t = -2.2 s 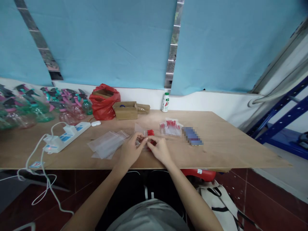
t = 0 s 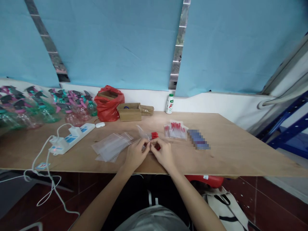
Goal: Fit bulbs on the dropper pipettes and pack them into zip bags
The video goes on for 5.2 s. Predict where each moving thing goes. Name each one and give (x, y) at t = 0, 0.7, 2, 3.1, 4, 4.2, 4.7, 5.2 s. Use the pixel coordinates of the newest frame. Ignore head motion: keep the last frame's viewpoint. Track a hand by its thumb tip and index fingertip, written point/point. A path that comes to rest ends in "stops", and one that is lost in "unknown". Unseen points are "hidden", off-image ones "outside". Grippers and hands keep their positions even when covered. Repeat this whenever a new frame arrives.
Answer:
clear zip bag: (144, 135) (149, 137) (157, 134) (136, 141) (133, 141) (128, 139) stops
left hand: (148, 144)/(148, 146) (146, 145)/(146, 148) (154, 152)/(152, 155) (125, 132)/(132, 129) (123, 132)/(130, 131) (118, 132)/(127, 130) (117, 132)/(126, 131) (119, 132)/(127, 128)
right hand: (152, 145)/(149, 145) (158, 141)/(158, 140) (162, 136)/(159, 138) (151, 143)/(152, 141) (155, 143)/(151, 140) (158, 143)/(156, 140) (157, 142)/(157, 143) (157, 141)/(157, 143)

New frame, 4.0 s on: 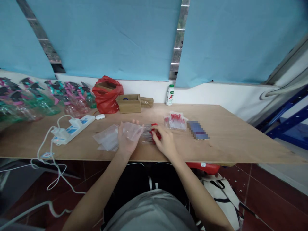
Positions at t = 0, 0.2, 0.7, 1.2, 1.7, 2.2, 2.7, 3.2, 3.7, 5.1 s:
clear zip bag: (132, 132) (127, 130) (128, 130) (130, 129) (130, 129) (136, 131) (135, 131) (135, 129) (136, 129) (139, 130)
red-bulb dropper pipette: hidden (151, 132) (150, 132) (151, 132) (152, 129) (142, 133) (137, 132) (136, 130) (137, 129) hidden
red-bulb dropper pipette: hidden hidden hidden hidden hidden hidden hidden (151, 139) (151, 137) (144, 131)
left hand: (123, 123)/(129, 122) (117, 123)/(126, 121) (116, 123)/(125, 122) (118, 123)/(126, 120) (123, 123)/(126, 120) (137, 125)/(139, 125) (131, 125)/(133, 125) (132, 125)/(134, 123) (133, 124)/(134, 125) (139, 124)/(143, 121)
right hand: (154, 133)/(150, 131) (157, 133)/(155, 131) (157, 133)/(156, 134) (157, 132)/(156, 134) (161, 128)/(161, 128) (148, 136)/(149, 135) (153, 135)/(147, 132) (157, 143)/(157, 139) (158, 137)/(157, 138) (150, 133)/(150, 133)

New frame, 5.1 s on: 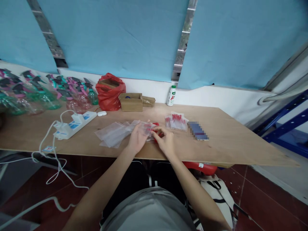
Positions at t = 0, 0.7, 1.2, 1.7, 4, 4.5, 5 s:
red-bulb dropper pipette: hidden hidden hidden hidden (162, 125) (160, 126) (155, 129)
left hand: (142, 122)/(146, 119) (147, 125)/(148, 119) (145, 125)/(148, 121) (146, 123)/(149, 119) (140, 124)/(141, 122) (135, 123)/(139, 121) unknown
right hand: (153, 131)/(153, 131) (155, 130)/(154, 129) (155, 130)/(151, 128) (156, 131)/(153, 126) (170, 126)/(169, 129) (170, 127)/(169, 129) (164, 129)/(163, 129)

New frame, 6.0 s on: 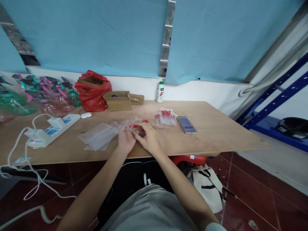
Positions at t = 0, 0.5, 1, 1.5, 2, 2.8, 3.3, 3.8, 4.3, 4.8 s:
red-bulb dropper pipette: hidden hidden hidden hidden (139, 167) (151, 127) (148, 126) (138, 126) (138, 128) (137, 129)
left hand: (129, 123)/(134, 116) (129, 123)/(136, 117) (125, 121)/(130, 116) (124, 121)/(127, 117) (123, 120)/(127, 117) (127, 120)/(128, 115) (127, 121)/(129, 114) (133, 123)/(132, 115) (136, 123)/(137, 115) (136, 123)/(138, 116)
right hand: (134, 133)/(134, 125) (139, 129)/(135, 129) (142, 139)/(137, 137) (140, 191)/(140, 188) (145, 167)/(144, 165) (155, 127)/(155, 125) (153, 127)/(153, 126) (143, 133)/(144, 132) (141, 134)/(141, 132) (140, 135)/(141, 134)

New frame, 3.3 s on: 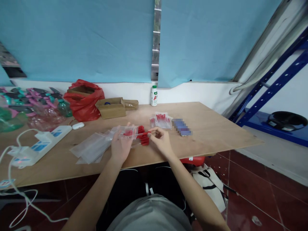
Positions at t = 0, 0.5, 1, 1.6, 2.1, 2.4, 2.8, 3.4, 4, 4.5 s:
red-bulb dropper pipette: (142, 133) (132, 136) (132, 137) (131, 137) hidden hidden hidden hidden hidden hidden
red-bulb dropper pipette: hidden hidden hidden hidden hidden (143, 140) (143, 140) (143, 139) (154, 128) (145, 132)
left hand: (121, 129)/(123, 122) (127, 130)/(126, 122) (131, 130)/(131, 123) (131, 130)/(133, 123) unknown
right hand: (148, 134)/(148, 133) (138, 141)/(139, 139) (136, 142)/(136, 140) (135, 143)/(136, 142) (144, 138)/(139, 132) (147, 139)/(146, 139) (147, 142)/(148, 140) (148, 137)/(149, 140) (163, 125)/(164, 127) (155, 129)/(156, 130)

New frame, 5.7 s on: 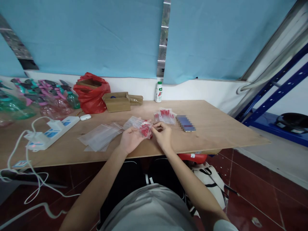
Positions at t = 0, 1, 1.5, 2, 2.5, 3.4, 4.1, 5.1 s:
clear zip bag: (138, 126) (140, 127) (143, 129) (144, 128) (158, 125) (146, 134) stops
left hand: (139, 129)/(142, 116) (139, 129)/(143, 118) (141, 126)/(148, 122) (137, 124)/(146, 122) (141, 123)/(148, 140) (146, 126)/(146, 127) stops
right hand: (151, 126)/(153, 128) (151, 128)/(151, 127) (153, 127)/(153, 125) (150, 131)/(149, 126) (165, 118)/(167, 120) (149, 129)/(151, 127) (150, 128)/(150, 129) (152, 127)/(151, 126)

